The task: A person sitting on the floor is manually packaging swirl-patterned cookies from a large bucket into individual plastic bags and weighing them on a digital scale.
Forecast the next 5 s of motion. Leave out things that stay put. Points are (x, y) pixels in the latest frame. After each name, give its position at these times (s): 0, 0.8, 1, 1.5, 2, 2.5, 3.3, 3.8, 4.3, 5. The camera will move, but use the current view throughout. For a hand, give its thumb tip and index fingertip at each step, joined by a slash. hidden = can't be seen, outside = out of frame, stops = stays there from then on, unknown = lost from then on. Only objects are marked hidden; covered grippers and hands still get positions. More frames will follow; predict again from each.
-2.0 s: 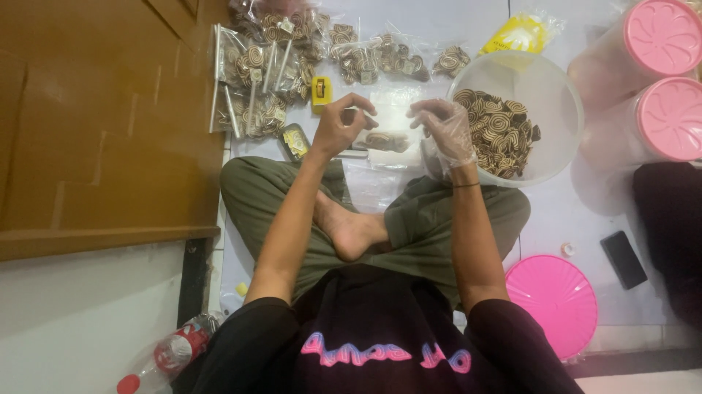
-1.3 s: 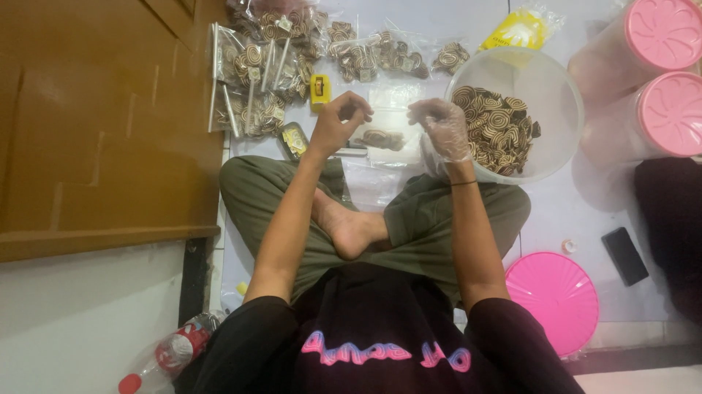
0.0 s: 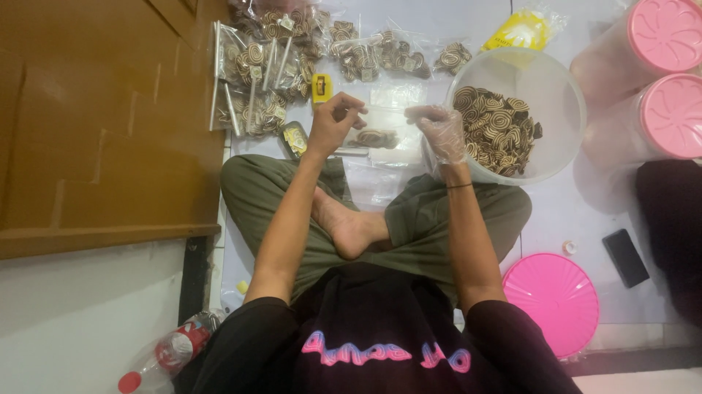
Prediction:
small clear plastic bag of swirl cookies: (377, 135) (378, 136) (381, 135) (374, 137) (370, 133) (370, 136) (383, 137) (372, 144) (355, 143) (402, 127)
left hand: (358, 111)/(364, 107) (355, 113)/(361, 110) (357, 114)/(363, 108) (357, 118)/(361, 112) (358, 119)/(351, 110) (359, 115)/(360, 111) (387, 122)/(386, 121) (376, 100)/(376, 107) (343, 86)/(342, 97) (325, 97)/(323, 98)
right hand: (412, 118)/(406, 113) (406, 121)/(403, 110) (407, 119)/(403, 110) (404, 120)/(399, 120) (390, 123)/(391, 116) (396, 121)/(391, 117) (387, 117)/(390, 116) (374, 122)/(373, 129) (363, 129)/(367, 138) (424, 111)/(419, 128)

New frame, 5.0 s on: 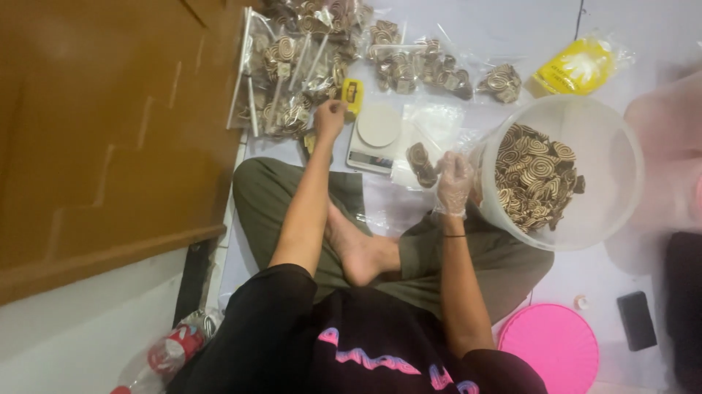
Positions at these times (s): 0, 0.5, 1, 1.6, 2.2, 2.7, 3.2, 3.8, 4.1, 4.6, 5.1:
small clear plastic bag of swirl cookies: (422, 163) (420, 163) (418, 164) (407, 162) (409, 163) (415, 157) (405, 164) (407, 173) stops
left hand: (345, 104)/(342, 103) (346, 100)/(344, 101) (347, 100)/(344, 107) (343, 107)/(341, 110) (340, 108)/(339, 109) (356, 123)/(353, 124) (402, 146)/(403, 141) (410, 158)/(407, 136) (410, 156)/(406, 141) (403, 155)/(393, 149) (400, 158)/(398, 156)
right hand: (450, 151)/(441, 167) (448, 154)/(440, 172) (447, 154)/(436, 171) (434, 155)/(426, 169) (435, 156)/(428, 170) (437, 151)/(431, 160) (420, 142)/(417, 145) (416, 146)/(413, 146) (419, 148)/(415, 148) (416, 155)/(411, 154) (412, 155)/(410, 158)

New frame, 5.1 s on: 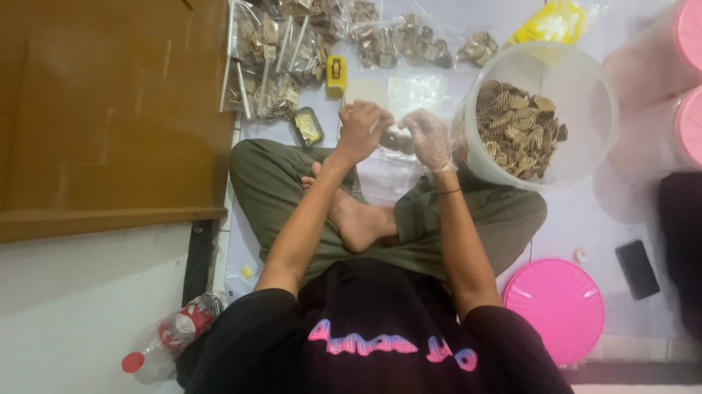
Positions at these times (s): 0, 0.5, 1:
small clear plastic bag of swirl cookies: (397, 137) (379, 129) (360, 107)
left hand: (393, 122)/(391, 120) (380, 115)/(377, 118) (358, 84)/(355, 92)
right hand: (405, 117)/(403, 120) (382, 111)/(383, 109) (375, 78)/(381, 72)

